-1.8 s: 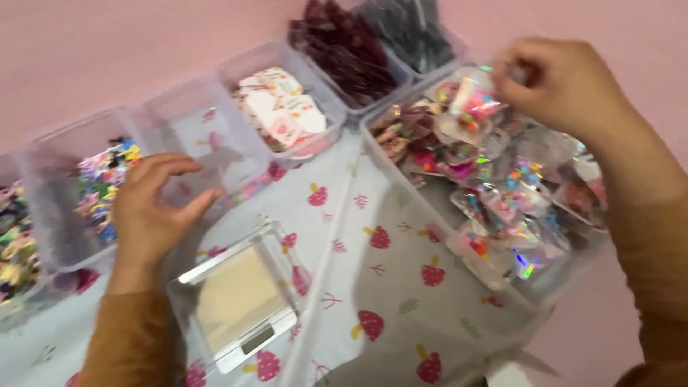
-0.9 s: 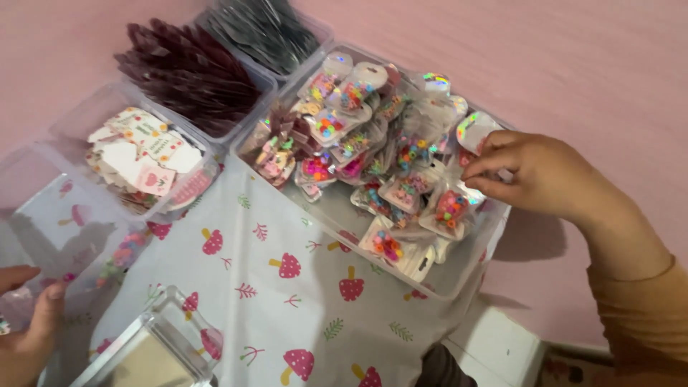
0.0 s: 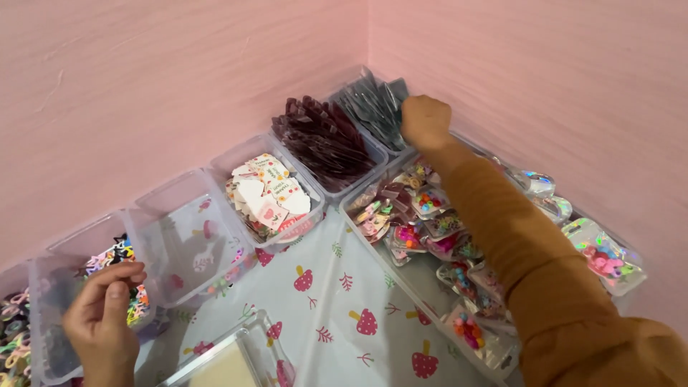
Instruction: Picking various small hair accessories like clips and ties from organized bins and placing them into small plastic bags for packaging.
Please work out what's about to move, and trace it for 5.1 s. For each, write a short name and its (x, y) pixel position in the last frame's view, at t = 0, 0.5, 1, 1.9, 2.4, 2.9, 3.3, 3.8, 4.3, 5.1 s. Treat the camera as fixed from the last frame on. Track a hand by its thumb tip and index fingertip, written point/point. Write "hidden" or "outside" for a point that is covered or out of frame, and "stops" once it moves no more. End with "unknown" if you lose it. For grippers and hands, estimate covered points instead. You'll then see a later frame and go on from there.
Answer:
small holographic zip bag: (398, 97) (310, 123) (128, 261) (175, 256) (159, 270) (157, 276) (163, 271) (162, 269) (156, 269) (166, 273)
small pink printed card: (279, 207) (279, 207) (279, 207) (279, 207) (279, 207) (279, 207) (285, 201) (150, 242) (151, 278) (143, 303)
left hand: (116, 281)/(134, 271) (117, 278)/(134, 270) (110, 298)/(57, 250) (205, 274)/(133, 244) (190, 277)/(136, 256) (195, 283)/(130, 254) (198, 280)/(139, 251) (197, 277)/(139, 252) (193, 277)/(127, 253) (195, 282)/(136, 258)
right hand: (419, 124)/(411, 124) (335, 108)/(334, 109) (164, 267)/(146, 269) (205, 252)/(194, 239) (276, 214)/(275, 199) (276, 201)/(281, 192) (289, 197)/(289, 192) (171, 233)/(174, 214) (181, 269)/(173, 267) (201, 295)/(177, 278)

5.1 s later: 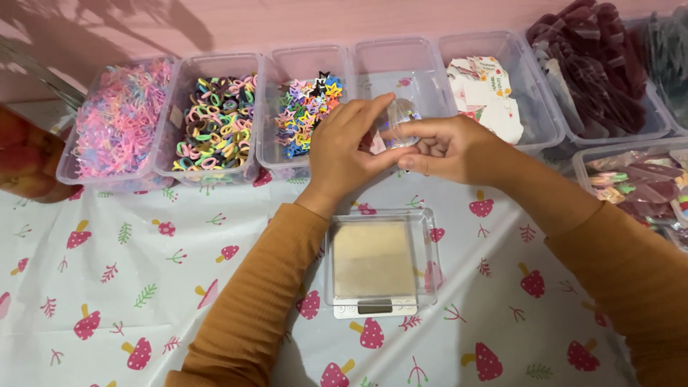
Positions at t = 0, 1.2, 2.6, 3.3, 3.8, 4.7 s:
small holographic zip bag: (393, 124) (363, 97) (362, 101) (364, 103) (363, 104) (375, 108)
small pink printed card: (375, 139) (347, 117) (350, 121) (352, 121) (351, 121) (360, 125)
left hand: (413, 148)/(390, 94) (388, 113)/(352, 71) (383, 111)/(351, 80) (391, 116)/(355, 82) (387, 116)/(353, 82) (398, 123)/(366, 86)
right hand: (407, 162)/(391, 135) (395, 105)/(395, 97) (404, 118)/(396, 121) (404, 153)/(394, 155) (424, 142)/(420, 144) (408, 133)/(414, 128)

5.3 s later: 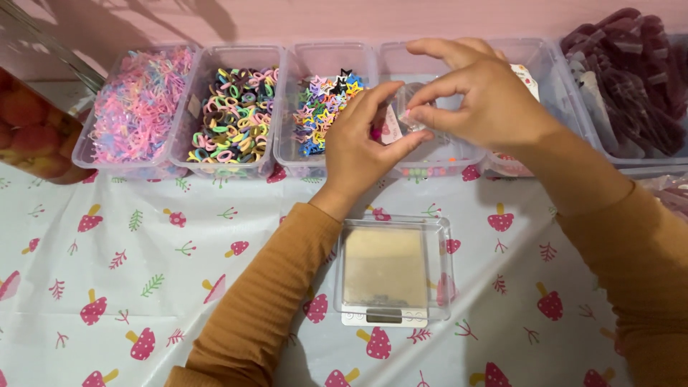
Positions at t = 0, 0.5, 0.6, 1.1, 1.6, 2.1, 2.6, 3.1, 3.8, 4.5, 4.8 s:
magenta bead: hidden hidden hidden hidden hidden (425, 82) (408, 110) (381, 140) (385, 149) (386, 144) (384, 142)
red bead: hidden hidden hidden hidden hidden hidden hidden hidden hidden (412, 105) (399, 131)
left hand: (430, 134)/(400, 86) (423, 124)/(393, 85) (413, 116)/(390, 86) (416, 116)/(387, 84) (417, 117)/(387, 83) (427, 131)/(400, 89) (430, 138)/(402, 93) (414, 121)/(385, 93) (427, 137)/(401, 104) (433, 139)/(405, 97) (431, 139)/(402, 96)
right hand: (415, 110)/(410, 111) (432, 64)/(423, 66) (434, 76)/(427, 80) (449, 150)/(437, 163) (448, 151)/(439, 167) (426, 85)/(425, 73) (411, 110)/(405, 102) (450, 135)/(445, 156) (455, 156)/(454, 168) (412, 106)/(412, 98) (417, 116)/(402, 109)

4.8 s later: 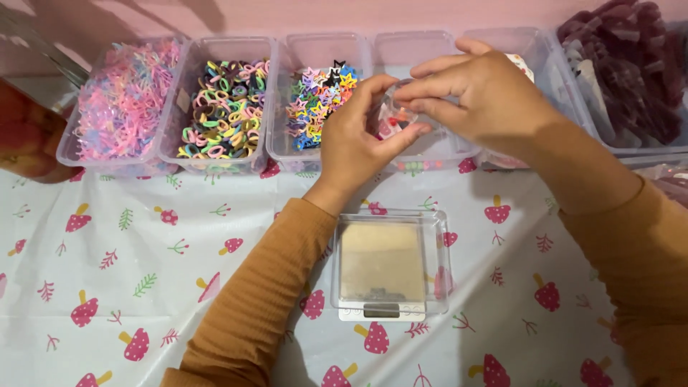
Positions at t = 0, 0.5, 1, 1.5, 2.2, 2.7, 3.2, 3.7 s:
small holographic zip bag: (394, 110) (388, 97) (390, 96) (389, 98) (389, 97) (387, 99) (380, 88) (410, 177)
small pink printed card: (388, 124) (383, 115) (383, 115) (383, 116) (381, 115) (382, 117) (375, 110) (408, 218)
magenta bead: (378, 132) (374, 129) (374, 129) (374, 129) (372, 129) (373, 129) (370, 120) (405, 220)
red bead: (393, 120) (377, 123) (378, 124) (377, 124) (375, 124) (376, 124) (371, 115) (405, 213)
orange bead: hidden hidden hidden hidden hidden (381, 117) (370, 108) (404, 205)
green bead: hidden hidden hidden hidden hidden (384, 107) (378, 107) (419, 201)
left hand: (427, 128)/(396, 83) (414, 108)/(379, 74) (416, 110)/(381, 75) (415, 110)/(381, 76) (414, 111)/(378, 77) (414, 116)/(382, 75) (401, 106)/(372, 67) (418, 180)/(406, 149)
right hand: (412, 104)/(397, 97) (434, 142)/(414, 145) (434, 151)/(420, 159) (449, 137)/(449, 151) (420, 109)/(425, 105) (394, 86)/(395, 90) (388, 89)/(397, 34) (430, 180)/(429, 150)

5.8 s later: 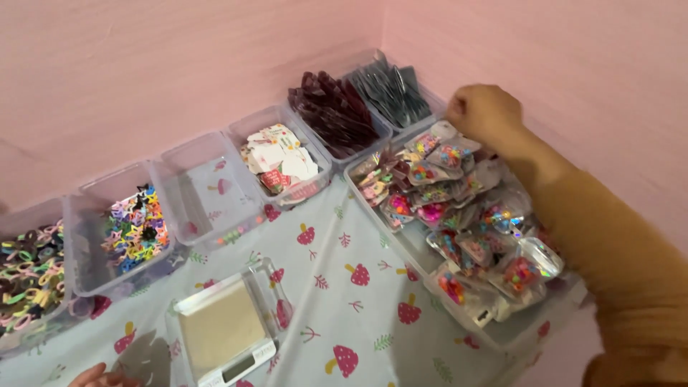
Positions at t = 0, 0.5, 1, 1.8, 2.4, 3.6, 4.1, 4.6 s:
small holographic zip bag: hidden (393, 73) (394, 45) (193, 201) (177, 193) (173, 196) (161, 196) (159, 197)
small pink printed card: hidden hidden hidden hidden (273, 159) (211, 203) (202, 201) (197, 203)
right hand: (448, 116)/(454, 116) (399, 79)/(400, 78) (428, 39)/(429, 47) (209, 192)/(210, 184) (280, 164)/(281, 155) (186, 199)/(177, 205) (209, 176)/(196, 180) (223, 209)/(218, 217)

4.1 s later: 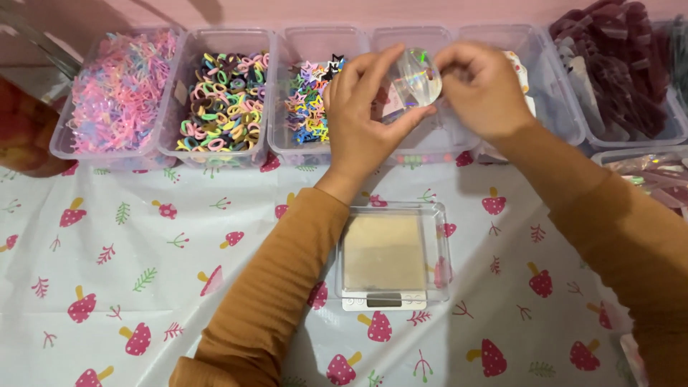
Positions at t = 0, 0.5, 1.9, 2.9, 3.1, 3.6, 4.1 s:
small holographic zip bag: (410, 82) (404, 81) (403, 87) (401, 79) (394, 72) stops
orange bead: hidden hidden (418, 74) (372, 102) (367, 99) stops
left hand: (435, 109)/(401, 50) (426, 98)/(394, 53) (430, 104)/(400, 55) (424, 96)/(394, 52) (417, 90)/(380, 47) stops
right hand: (450, 81)/(440, 80) (431, 126)/(417, 131) (423, 74)/(418, 68) (434, 55)/(425, 56) (435, 83)/(425, 92) (417, 140)/(401, 152) (416, 112)/(422, 113)

